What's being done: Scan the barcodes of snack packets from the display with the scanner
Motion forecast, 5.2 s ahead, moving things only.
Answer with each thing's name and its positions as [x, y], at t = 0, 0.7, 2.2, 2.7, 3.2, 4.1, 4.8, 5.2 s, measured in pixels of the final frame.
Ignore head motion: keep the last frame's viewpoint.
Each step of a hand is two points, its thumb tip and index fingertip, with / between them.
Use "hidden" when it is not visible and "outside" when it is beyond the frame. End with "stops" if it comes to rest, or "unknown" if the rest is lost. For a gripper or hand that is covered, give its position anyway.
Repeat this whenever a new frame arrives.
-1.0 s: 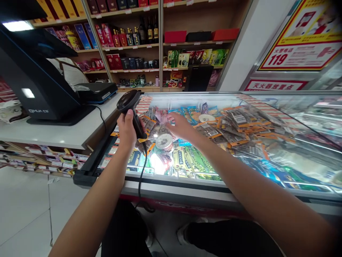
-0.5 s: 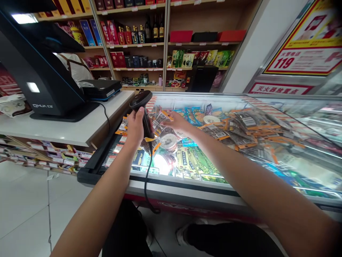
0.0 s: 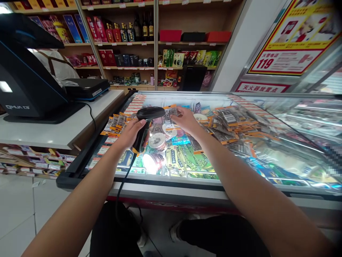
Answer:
black corded barcode scanner: [146, 125] [140, 119] [125, 118] [139, 121] [154, 132] [136, 117] [136, 118] [147, 124]
orange-edged clear snack packet: [172, 116] [188, 117] hidden hidden hidden hidden hidden hidden
orange-edged clear snack packet: hidden hidden [144, 112] [167, 104] [178, 105] [202, 117] hidden hidden
orange-edged clear snack packet: hidden hidden hidden hidden hidden hidden [154, 123] [169, 113]
left hand: [147, 119]/[150, 128] [139, 112]/[145, 121] [120, 102]/[124, 113] [138, 111]/[145, 123] [159, 131]/[155, 140] [134, 108]/[142, 118] [137, 109]/[139, 119] [152, 121]/[148, 129]
right hand: [170, 116]/[170, 116] [183, 111]/[188, 116] [137, 122]/[145, 114] [164, 106]/[165, 107] [173, 108]/[174, 107] [194, 117]/[208, 111] [153, 124]/[160, 117] [167, 114]/[168, 106]

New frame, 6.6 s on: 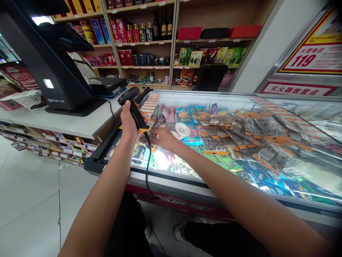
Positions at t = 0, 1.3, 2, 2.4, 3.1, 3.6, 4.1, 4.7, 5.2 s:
black corded barcode scanner: [134, 109] [161, 122] [122, 120] [131, 126] [145, 135] [138, 125] [121, 118] [132, 120] [148, 139]
orange-edged clear snack packet: [152, 136] [217, 104] hidden hidden hidden hidden hidden hidden hidden
orange-edged clear snack packet: hidden hidden [148, 127] [155, 123] [172, 115] [209, 112] hidden hidden hidden
orange-edged clear snack packet: hidden hidden hidden hidden hidden hidden [144, 121] [160, 118] [177, 117]
left hand: [126, 95]/[138, 107] [165, 118]/[162, 126] [119, 110]/[128, 120] [130, 123]/[139, 129] [145, 129]/[145, 141] [135, 118]/[141, 129] [113, 109]/[124, 116] [129, 113]/[136, 125] [147, 134]/[147, 146]
right hand: [146, 144]/[149, 139] [220, 104]/[221, 102] [149, 128]/[154, 119] [154, 121]/[158, 113] [168, 113]/[174, 110] [201, 112]/[212, 105] [147, 119]/[151, 115] [156, 114]/[158, 107] [173, 112]/[176, 106]

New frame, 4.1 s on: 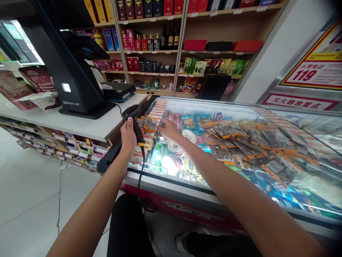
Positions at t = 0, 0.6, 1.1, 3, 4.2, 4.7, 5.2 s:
black corded barcode scanner: [135, 124] [147, 127] [161, 145] [130, 124] [183, 134] [135, 110] [136, 110]
orange-edged clear snack packet: [153, 126] [169, 125] [186, 125] hidden hidden hidden hidden
orange-edged clear snack packet: hidden hidden hidden [150, 122] [213, 121] hidden hidden
orange-edged clear snack packet: hidden hidden hidden hidden [151, 128] [148, 125] [145, 123]
left hand: [130, 115]/[137, 122] [146, 120]/[149, 131] [162, 141]/[159, 152] [123, 115]/[135, 123] [183, 127]/[188, 138] [125, 92]/[136, 105] [129, 93]/[139, 102]
right hand: [156, 125]/[160, 121] [166, 121]/[168, 115] [183, 120]/[185, 115] [147, 126]/[150, 116] [207, 110]/[210, 106] [176, 132]/[177, 125] [142, 129]/[145, 121]

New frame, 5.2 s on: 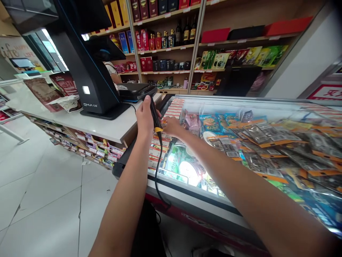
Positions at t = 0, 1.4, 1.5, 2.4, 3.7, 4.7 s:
black corded barcode scanner: [153, 111] [195, 124] [193, 124] [155, 110] [209, 139] [186, 128]
orange-edged clear snack packet: [163, 125] [241, 119] [243, 118] [225, 132] hidden hidden
orange-edged clear snack packet: hidden [165, 129] [165, 129] hidden [269, 118] [253, 137]
left hand: [146, 91]/[157, 102] [197, 116]/[198, 129] [195, 114]/[198, 128] [148, 91]/[155, 104] [213, 135]/[201, 149] [193, 124]/[188, 129]
right hand: [157, 131]/[161, 122] [222, 114]/[226, 114] [222, 114]/[229, 115] [212, 129]/[214, 125] [244, 114]/[249, 114] [237, 131]/[237, 125]

